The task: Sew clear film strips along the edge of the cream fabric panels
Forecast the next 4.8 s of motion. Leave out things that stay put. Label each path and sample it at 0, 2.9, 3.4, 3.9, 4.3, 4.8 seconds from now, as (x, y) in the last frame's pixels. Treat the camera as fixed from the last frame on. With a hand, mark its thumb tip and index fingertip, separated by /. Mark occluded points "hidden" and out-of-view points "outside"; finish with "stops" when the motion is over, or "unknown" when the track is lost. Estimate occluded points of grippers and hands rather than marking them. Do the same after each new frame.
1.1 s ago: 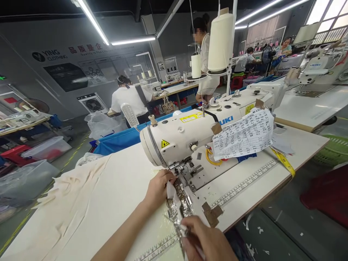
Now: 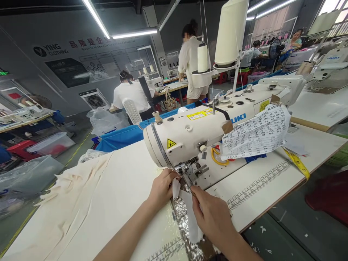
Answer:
wooden-handled metal awl: (192, 190) hidden hidden (210, 228) (201, 215) (197, 222)
sheer cream fabric panel: (188, 210) (204, 228) (209, 240) (200, 238) (196, 231) (188, 227)
left hand: (176, 177)/(180, 177) (172, 196)/(185, 182) (174, 188)/(183, 181) (177, 190)/(184, 183) (177, 191)/(184, 182) (181, 189)/(183, 184)

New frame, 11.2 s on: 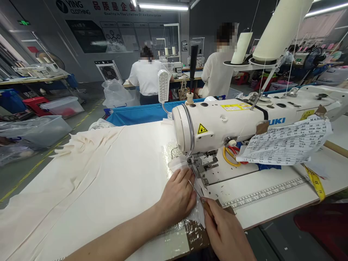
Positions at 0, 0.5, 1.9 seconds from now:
wooden-handled metal awl: (202, 201) (224, 203) (225, 201)
sheer cream fabric panel: (195, 199) (181, 167) (177, 157)
right hand: (208, 211)/(199, 200) (222, 208)/(216, 204) (222, 204)/(221, 190)

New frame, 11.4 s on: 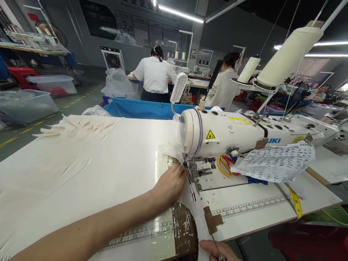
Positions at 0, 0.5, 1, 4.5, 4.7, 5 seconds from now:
wooden-handled metal awl: hidden hidden (194, 188) hidden (211, 220) (206, 208)
sheer cream fabric panel: (195, 207) (186, 193) (183, 181) (192, 230) (192, 232) (190, 226)
left hand: (181, 179)/(185, 173) (180, 170)/(183, 171) (184, 170)/(186, 172) (179, 178)/(188, 175) (179, 176)/(187, 174) (182, 180)/(188, 177)

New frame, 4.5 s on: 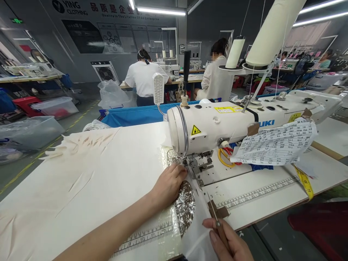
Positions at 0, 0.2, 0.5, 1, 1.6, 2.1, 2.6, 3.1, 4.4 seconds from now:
wooden-handled metal awl: hidden (214, 214) (209, 203) (197, 198) (194, 210) (197, 185) stops
sheer cream fabric panel: (198, 226) (197, 228) (194, 222) (187, 215) (183, 216) (185, 201) (184, 200) (184, 201) (184, 197)
left hand: (179, 177)/(188, 173) (179, 175)/(187, 171) (182, 178)/(189, 174) (181, 178)/(187, 172) (182, 168)/(183, 170) (183, 166)/(182, 171) (183, 166)/(183, 170) (184, 166)/(183, 170) (181, 166)/(181, 169)

